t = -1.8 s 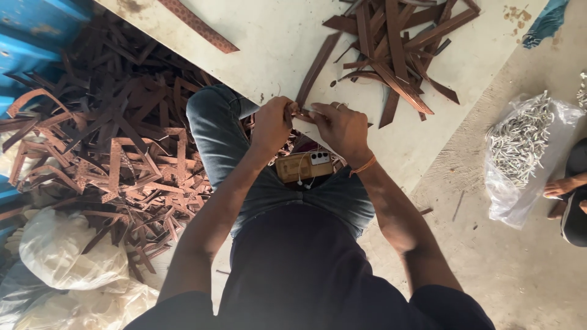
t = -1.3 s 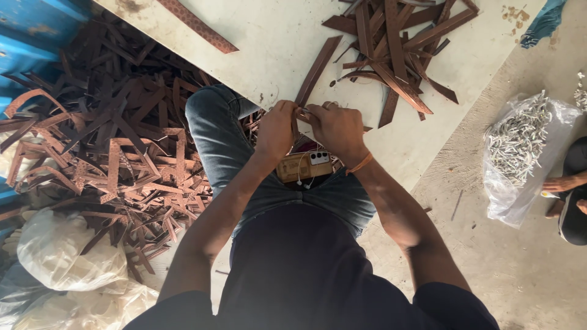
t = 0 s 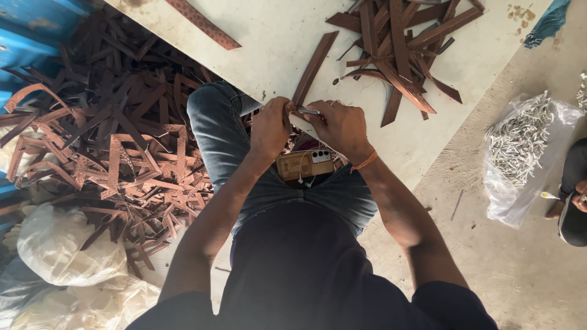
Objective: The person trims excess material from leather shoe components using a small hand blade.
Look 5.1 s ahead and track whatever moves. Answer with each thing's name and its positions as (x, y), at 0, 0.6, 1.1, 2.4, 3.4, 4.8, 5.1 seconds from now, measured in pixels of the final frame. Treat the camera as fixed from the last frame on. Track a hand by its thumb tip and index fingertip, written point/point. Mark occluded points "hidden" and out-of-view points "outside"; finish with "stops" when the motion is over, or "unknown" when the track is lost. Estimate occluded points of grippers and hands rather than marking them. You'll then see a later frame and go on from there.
small red-handled thread snips: (310, 113) (305, 110) (305, 111) (306, 108) (303, 107) hidden (407, 25)
V-shaped brown leather strap: (304, 87) (303, 87) (304, 87) (304, 84) (300, 84) (102, 112) hidden
left hand: (289, 103)/(288, 105) (286, 99)/(285, 104) (281, 97)/(284, 102) (285, 108)/(283, 106) (273, 96)/(274, 102) (273, 131)/(280, 132) (286, 137)/(291, 140)
right hand: (307, 114)/(311, 109) (302, 114)/(306, 109) (301, 115)/(307, 108) (299, 112)/(307, 104) (298, 111)/(305, 103) (336, 54)/(348, 29) (390, 33)/(412, 12)

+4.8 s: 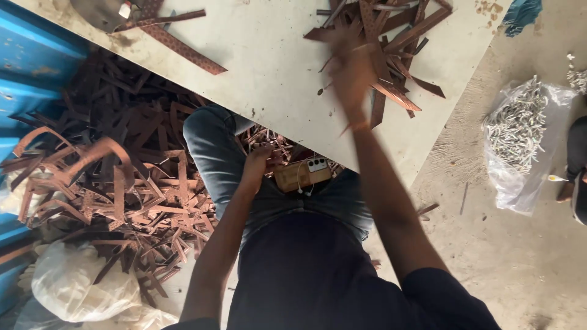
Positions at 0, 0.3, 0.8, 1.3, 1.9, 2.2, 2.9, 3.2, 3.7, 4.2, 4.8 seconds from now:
small red-handled thread snips: hidden (378, 35) (316, 119) (351, 121) (313, 111) (310, 123) (303, 124) (298, 123) (299, 125) (311, 125) (302, 126)
V-shaped brown leather strap: hidden (364, 30) (307, 126) (285, 107) (286, 106) (288, 106) (290, 105) (291, 104) (293, 104) (292, 98) (291, 105)
left hand: (268, 147)/(275, 147) (281, 151)/(286, 154) (303, 138)/(311, 136) (287, 113)/(281, 102) (288, 124)/(282, 120) (295, 127)/(288, 117) (286, 119)/(288, 116) (285, 118)/(288, 117) (284, 117)/(285, 117) (293, 119)/(289, 112) (288, 118)/(282, 121)
right hand: (317, 69)/(324, 45) (363, 44)/(380, 23) (310, 116)/(306, 109) (342, 109)/(340, 101) (319, 114)/(313, 101) (298, 128)/(299, 121) (300, 129)/(305, 113) (300, 126)/(302, 116) (298, 125)/(302, 120) (302, 132)/(315, 122) (303, 126)/(305, 113)

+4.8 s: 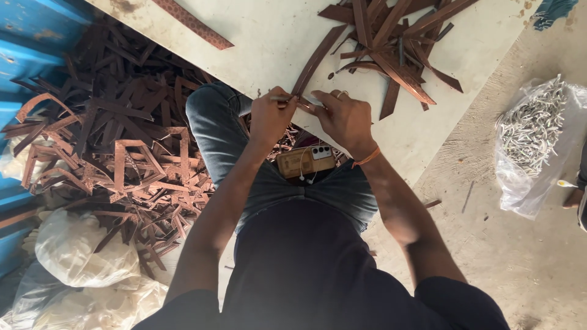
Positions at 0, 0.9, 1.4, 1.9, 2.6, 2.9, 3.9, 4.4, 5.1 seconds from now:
small red-handled thread snips: (312, 107) (317, 105) (329, 103) (313, 100) (312, 97) (310, 104) (307, 105) (321, 99) (283, 134)
V-shaped brown leather strap: (302, 83) (290, 83) (305, 82) (309, 83) (308, 81) (309, 82) (302, 86) (303, 87) (271, 107)
left hand: (297, 98)/(290, 100) (293, 101)/(289, 100) (292, 97)/(284, 97) (298, 99)/(292, 97) (294, 92)/(284, 95) (291, 95)/(286, 98) (288, 105)/(281, 105) (286, 104)/(279, 105) (259, 131)/(257, 135)
right hand: (313, 107)/(315, 93) (305, 112)/(318, 96) (310, 111)/(326, 95) (313, 104)/(315, 92) (312, 100)/(314, 94) (303, 109)/(315, 98) (306, 111)/(310, 100) (316, 106)/(318, 92) (282, 139)/(275, 123)

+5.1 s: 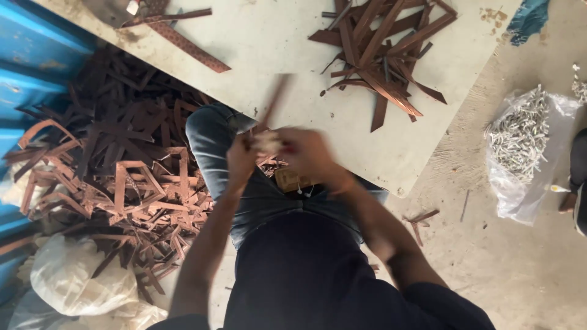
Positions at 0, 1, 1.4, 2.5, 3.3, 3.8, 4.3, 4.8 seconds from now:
small red-handled thread snips: (277, 145) (330, 132) (299, 119) (316, 122) (304, 118) stops
V-shaped brown leather strap: hidden (286, 102) (289, 95) (299, 94) (299, 98) stops
left hand: (256, 145)/(254, 149) (289, 150)/(287, 149) (284, 113)/(283, 109) (289, 108)/(290, 110) (292, 113)/(289, 114) (288, 110)/(289, 111) (293, 125)/(296, 115) (290, 113)/(291, 112)
right hand: (276, 150)/(269, 135) (321, 137)/(327, 125) (296, 123)/(305, 112) (301, 128)/(309, 106) (303, 119)/(306, 111) (304, 121)/(308, 111) (301, 117)/(306, 112) (304, 123)/(306, 115)

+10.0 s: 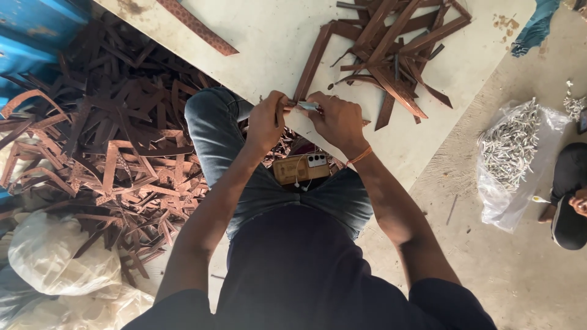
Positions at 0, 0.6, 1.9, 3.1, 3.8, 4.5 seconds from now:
small red-handled thread snips: (309, 106) (317, 104) (382, 94) (318, 114) (328, 129) (317, 117)
V-shaped brown leather strap: (378, 71) (378, 71) (377, 69) (318, 94) stops
left hand: (285, 101)/(286, 101) (282, 103)/(287, 103) (270, 145)/(275, 142) (304, 118)/(306, 105) (306, 104)/(302, 108) (303, 106)/(303, 107)
right hand: (303, 111)/(311, 102) (309, 110)/(316, 97) (382, 94)/(392, 82) (306, 118)/(303, 114) (315, 127)/(324, 111) (317, 117)/(321, 108)

